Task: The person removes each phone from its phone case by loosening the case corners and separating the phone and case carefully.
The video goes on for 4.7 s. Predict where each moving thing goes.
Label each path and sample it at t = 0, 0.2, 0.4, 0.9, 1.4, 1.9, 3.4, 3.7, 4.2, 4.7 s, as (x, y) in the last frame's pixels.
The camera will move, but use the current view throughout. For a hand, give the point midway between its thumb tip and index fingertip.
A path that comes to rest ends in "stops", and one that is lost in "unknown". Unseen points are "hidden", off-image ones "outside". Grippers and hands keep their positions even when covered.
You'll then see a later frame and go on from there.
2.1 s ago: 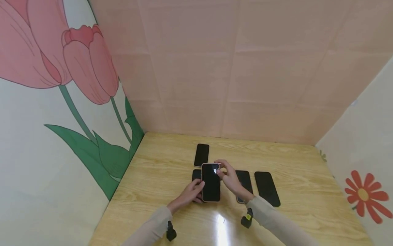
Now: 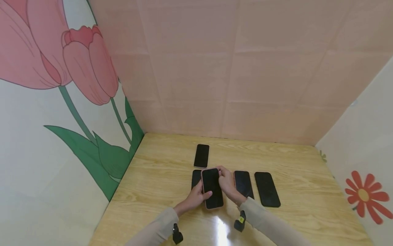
black phone with silver edge: (212, 189) (212, 189) (211, 189) (210, 190) (210, 190) (209, 188) (203, 177) stops
pink phone case: (203, 189) (203, 189) (203, 189) (201, 189) (201, 189) (200, 188) (195, 179) stops
left hand: (218, 183) (218, 184) (218, 184) (217, 185) (216, 186) (216, 184) (209, 176) (209, 177) (210, 176) (212, 175)
right hand: (224, 172) (224, 172) (223, 174) (222, 174) (221, 173) (222, 173) (219, 181) (218, 181) (219, 182) (221, 182)

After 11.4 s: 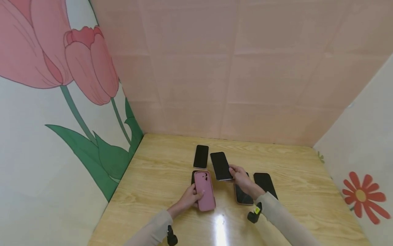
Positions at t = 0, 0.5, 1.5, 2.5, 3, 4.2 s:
black phone with silver edge: (221, 166) (224, 160) stops
pink phone case: (205, 191) (207, 195) (209, 197) (209, 197) (210, 198) (216, 193)

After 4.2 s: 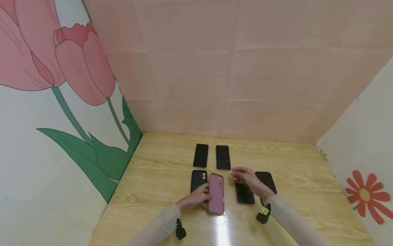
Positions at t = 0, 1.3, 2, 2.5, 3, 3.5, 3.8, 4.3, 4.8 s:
left hand: (220, 192) (223, 188) (222, 185) (224, 190) (226, 195) stops
right hand: (241, 171) (243, 175) (243, 175) (244, 175) (247, 175) stops

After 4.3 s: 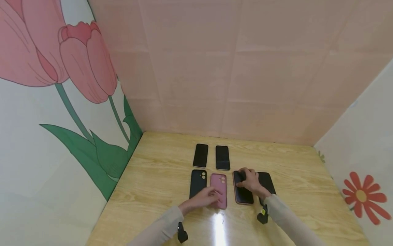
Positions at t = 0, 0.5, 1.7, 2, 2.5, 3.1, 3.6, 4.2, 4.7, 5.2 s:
black phone in salmon case: (243, 189) (244, 188) (245, 183) (245, 183) (237, 184) (228, 188) (221, 189) stops
left hand: (228, 195) (227, 196) (228, 196) (228, 193) (226, 188) (229, 188) (227, 183) (227, 183) (226, 180) (225, 180)
right hand: (246, 178) (247, 178) (260, 167) (259, 165) (250, 166) (239, 169) (233, 169) stops

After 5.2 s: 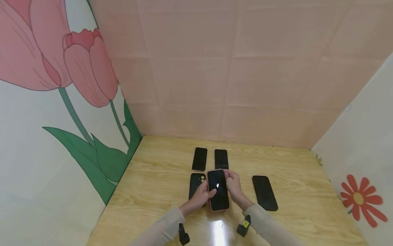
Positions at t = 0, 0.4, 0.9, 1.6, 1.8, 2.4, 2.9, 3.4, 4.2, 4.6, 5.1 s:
black phone in salmon case: (218, 191) (216, 191) (214, 192) (214, 192) (213, 189) (210, 185) (210, 184) (212, 184) (212, 185) (210, 185) (209, 186)
left hand: (223, 182) (222, 185) (220, 187) (220, 186) (219, 184) (215, 180) (215, 179) (217, 179) (217, 180) (215, 180) (213, 181)
right hand: (231, 173) (228, 175) (227, 175) (227, 175) (227, 177) (225, 181) (224, 186) (228, 183) (226, 183) stops

